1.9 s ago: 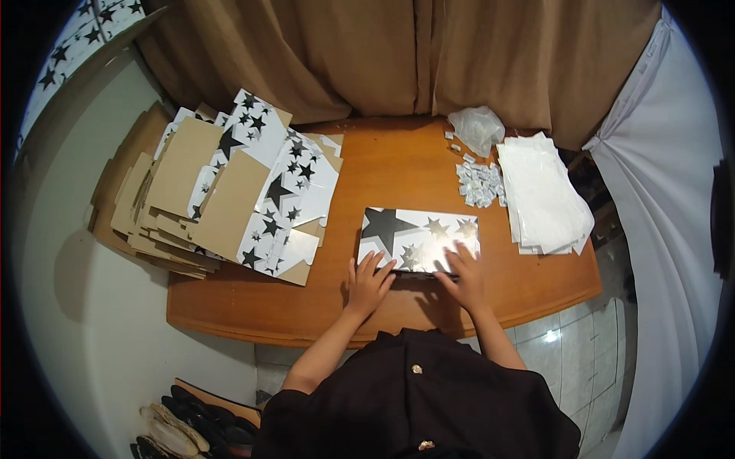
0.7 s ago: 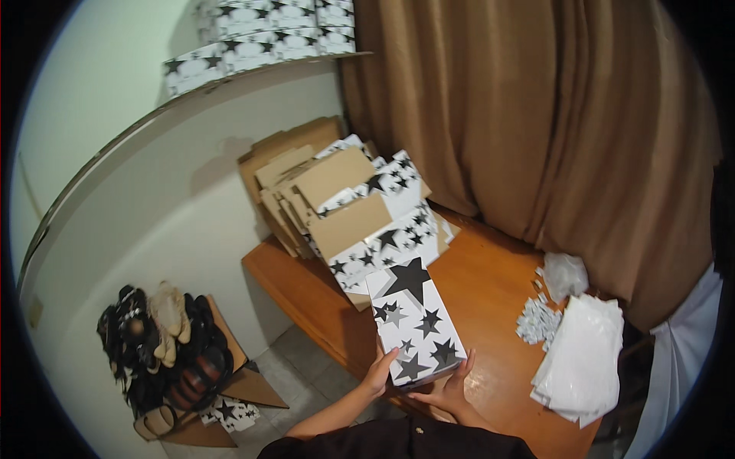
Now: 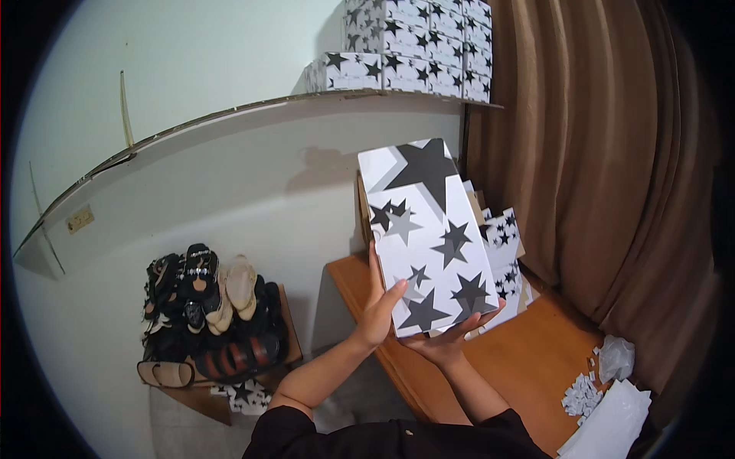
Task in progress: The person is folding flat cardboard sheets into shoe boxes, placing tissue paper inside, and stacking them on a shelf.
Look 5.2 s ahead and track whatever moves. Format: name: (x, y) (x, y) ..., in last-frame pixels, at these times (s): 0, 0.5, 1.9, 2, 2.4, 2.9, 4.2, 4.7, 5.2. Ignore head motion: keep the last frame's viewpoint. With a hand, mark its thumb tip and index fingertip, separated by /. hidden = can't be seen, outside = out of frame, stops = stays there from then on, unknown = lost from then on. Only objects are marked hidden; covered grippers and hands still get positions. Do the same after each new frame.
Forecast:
closed star-patterned shoe box: (427, 238) (395, 61) (350, 33) (349, 34) (349, 35) (349, 35) hidden hidden hidden
foldable star-patterned cardboard box blank: (503, 252) (503, 252) (503, 252) (503, 252) (503, 252) (468, 271) (513, 319) (538, 378) (521, 396)
left hand: (404, 283)/(378, 245) (327, 141)/(321, 108) (309, 137)/(311, 105) (309, 138)/(310, 106) (308, 135)/(309, 102) (373, 271)/(377, 264) (479, 301)/(479, 298) (499, 318)/(505, 315) (476, 304)/(500, 320)
right hand: (395, 327)/(480, 319) (351, 145)/(440, 100) (326, 54)/(353, 23) (323, 55)/(352, 25) (395, 106)/(403, 91) (433, 305)/(442, 293) (495, 412)/(512, 411) outside outside/(571, 454)

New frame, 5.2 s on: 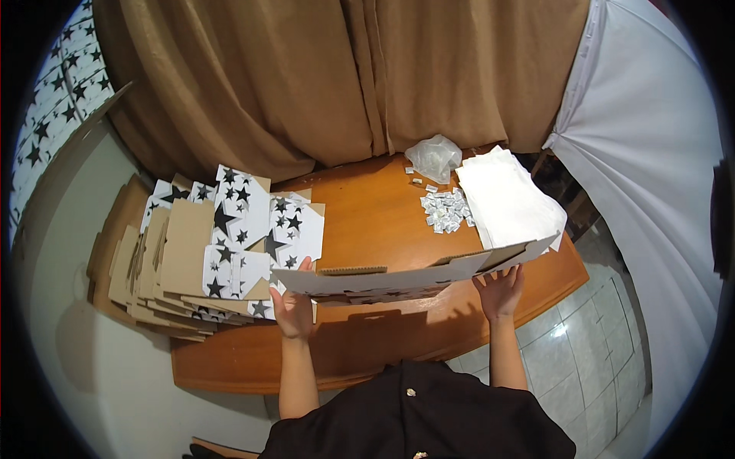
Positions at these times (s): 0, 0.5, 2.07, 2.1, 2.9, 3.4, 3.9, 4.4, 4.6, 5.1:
foldable star-patterned cardboard box blank: (408, 279) (413, 304) (406, 303) (409, 302) stops
left hand: (272, 288)/(306, 268) (342, 298)/(350, 296) (326, 292)/(314, 289) (325, 290)/(312, 288) (375, 333)/(355, 296) (364, 318)/(341, 294) (389, 327)/(377, 304) (390, 325)/(376, 302) (388, 320)/(371, 296) (366, 299)/(347, 279)
right hand: (527, 268)/(509, 252) (506, 265)/(485, 252) (474, 268)/(475, 264) (477, 266)/(477, 261) (467, 276)/(470, 255) (489, 266)/(470, 262) (464, 281)/(462, 266) (460, 284)/(462, 267) (455, 286)/(470, 261) (460, 279)/(464, 262)

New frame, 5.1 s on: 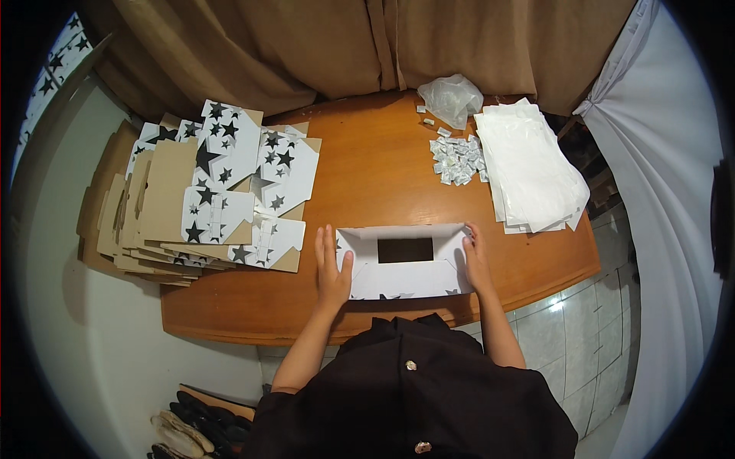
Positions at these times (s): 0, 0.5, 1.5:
left hand: (350, 253)/(331, 228) (372, 257)/(342, 226) (308, 224)/(335, 229)
right hand: (461, 242)/(469, 224) (449, 246)/(471, 226) (484, 212)/(464, 221)

